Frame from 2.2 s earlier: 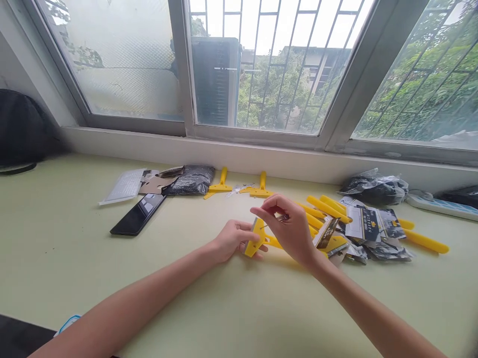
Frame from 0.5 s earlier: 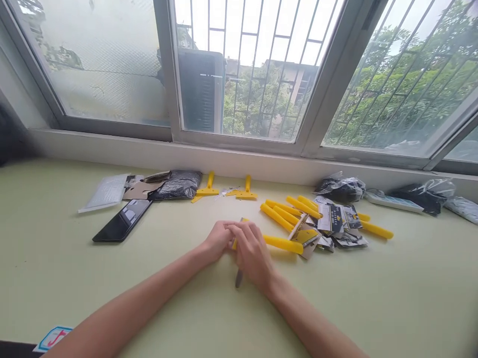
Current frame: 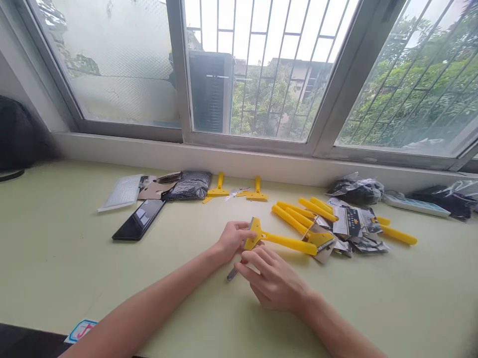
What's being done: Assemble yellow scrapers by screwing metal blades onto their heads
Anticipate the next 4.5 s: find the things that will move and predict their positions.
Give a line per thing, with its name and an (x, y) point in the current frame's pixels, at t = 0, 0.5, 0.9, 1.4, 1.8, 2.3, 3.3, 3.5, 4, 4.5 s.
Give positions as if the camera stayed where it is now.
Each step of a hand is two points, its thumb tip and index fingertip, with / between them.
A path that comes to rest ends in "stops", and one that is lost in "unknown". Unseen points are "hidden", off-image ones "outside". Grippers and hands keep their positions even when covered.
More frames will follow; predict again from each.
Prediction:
small precision screwdriver: (235, 271) (243, 258) (276, 224) (275, 225) stops
left hand: (260, 236)/(259, 233) (262, 237)/(259, 233) (266, 241)/(267, 234) stops
right hand: (253, 274)/(237, 269) (253, 258)/(244, 259) (279, 229)/(282, 217) (280, 232)/(281, 220) (278, 232)/(280, 221) (283, 230)/(275, 217) (280, 230)/(274, 222) (280, 229)/(275, 226) (275, 231)/(275, 228) (279, 229)/(270, 223)

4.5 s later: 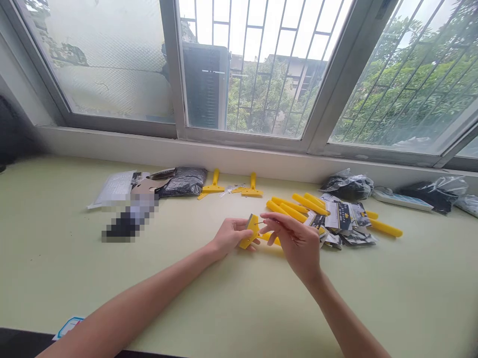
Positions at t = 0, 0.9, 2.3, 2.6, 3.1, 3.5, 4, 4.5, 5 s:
yellow long-handled scraper: (267, 238) (264, 237) (263, 236) (265, 235) (267, 240) (262, 235) (259, 233) (262, 233) (280, 255)
small precision screwdriver: (269, 222) (268, 221) (271, 226) (273, 225) (263, 186) (250, 185) (247, 185) (253, 184) (284, 205)
left hand: (260, 234)/(260, 230) (259, 233)/(261, 229) (260, 234)/(262, 228) (259, 233)/(260, 229) (256, 228)/(254, 231) (248, 233)/(253, 228) (246, 235)/(251, 228) (252, 232)/(251, 225) (252, 249)/(250, 247)
right hand: (272, 223)/(264, 217) (270, 225)/(265, 214) (262, 219)/(278, 237) (263, 216)/(280, 237) (266, 175)/(267, 179) (253, 177)/(253, 179) (248, 180)/(249, 182) (256, 176)/(256, 178) (297, 194)/(294, 194)

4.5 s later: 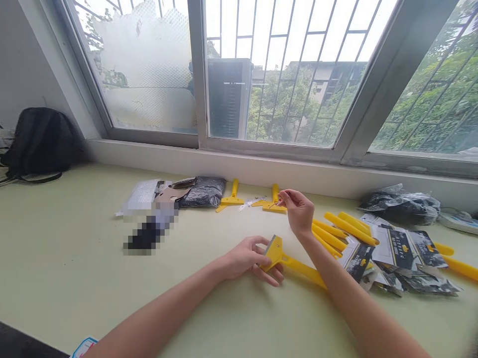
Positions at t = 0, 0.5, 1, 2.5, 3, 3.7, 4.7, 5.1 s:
yellow long-handled scraper: (291, 263) (316, 298) (307, 294) (275, 255) (277, 252) (279, 254) (285, 254) (285, 253)
small precision screwdriver: (279, 200) (322, 233) (311, 259) (260, 199) (259, 195) (266, 192) (301, 256) (298, 259)
left hand: (279, 262)/(276, 250) (278, 281)/(275, 278) (281, 283)/(286, 268) (266, 262)/(256, 263) (273, 270)/(274, 280) (266, 273)/(272, 280) (271, 272)/(277, 276) (271, 272)/(278, 275)
right hand: (283, 192)/(282, 193) (342, 222)/(336, 220) (324, 250)/(318, 248) (262, 191)/(261, 191) (261, 186)/(261, 187) (271, 184)/(271, 184) (317, 258)/(310, 246) (312, 256)/(307, 250)

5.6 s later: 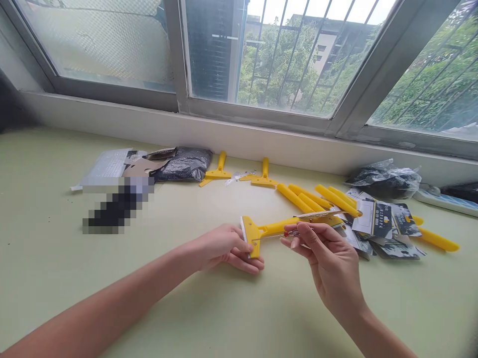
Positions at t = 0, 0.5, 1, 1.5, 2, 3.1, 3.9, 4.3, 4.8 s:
small precision screwdriver: (288, 234) (291, 240) (288, 241) (289, 242) (289, 241) (288, 241) (286, 244) (285, 244) (288, 239)
right hand: (303, 227)/(298, 229) (304, 239)/(301, 235) (299, 242)/(296, 238) (302, 241)/(299, 240) (300, 241)/(296, 238) (301, 239)/(298, 237) (297, 244)/(294, 241) (296, 244)/(293, 240) (301, 235)/(298, 232)

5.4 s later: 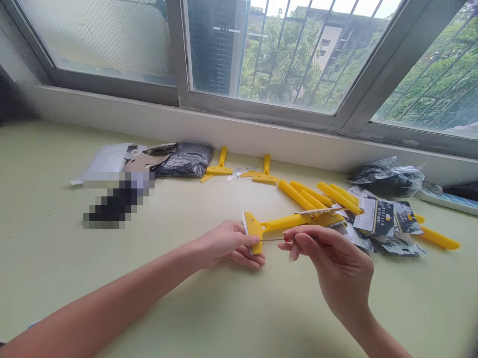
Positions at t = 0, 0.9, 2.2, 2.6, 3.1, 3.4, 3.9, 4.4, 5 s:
small precision screwdriver: (289, 239) (294, 235) hidden hidden (346, 241) (318, 252) (299, 251) stops
left hand: (266, 239)/(264, 247) (269, 238)/(265, 247) (270, 241)/(266, 247) (270, 243)/(265, 250) (267, 243)/(262, 248) (268, 249)/(263, 251) stops
right hand: (301, 240)/(297, 236) (277, 228)/(270, 222) (276, 231)/(269, 229) (274, 231)/(266, 226) (341, 235)/(324, 245) (307, 249)/(304, 256) (289, 248)/(291, 259) stops

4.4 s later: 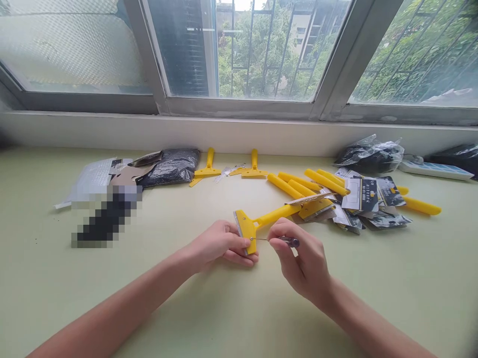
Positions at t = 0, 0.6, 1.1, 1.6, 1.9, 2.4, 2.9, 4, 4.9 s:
yellow long-handled scraper: (266, 220) (265, 220) (265, 220) (264, 220) (265, 220) (266, 220) (256, 225) stops
small precision screwdriver: (282, 241) (282, 243) (284, 231) (278, 227) (291, 227) (285, 235) (262, 214) (268, 225) (264, 230)
right hand: (273, 240)/(274, 250) (272, 241)/(275, 251) (275, 223)/(278, 236) (277, 207)/(279, 224) (283, 216)/(285, 229) (273, 230)/(279, 242) (254, 206)/(256, 217) (281, 219)/(271, 210) (265, 231)/(271, 232)

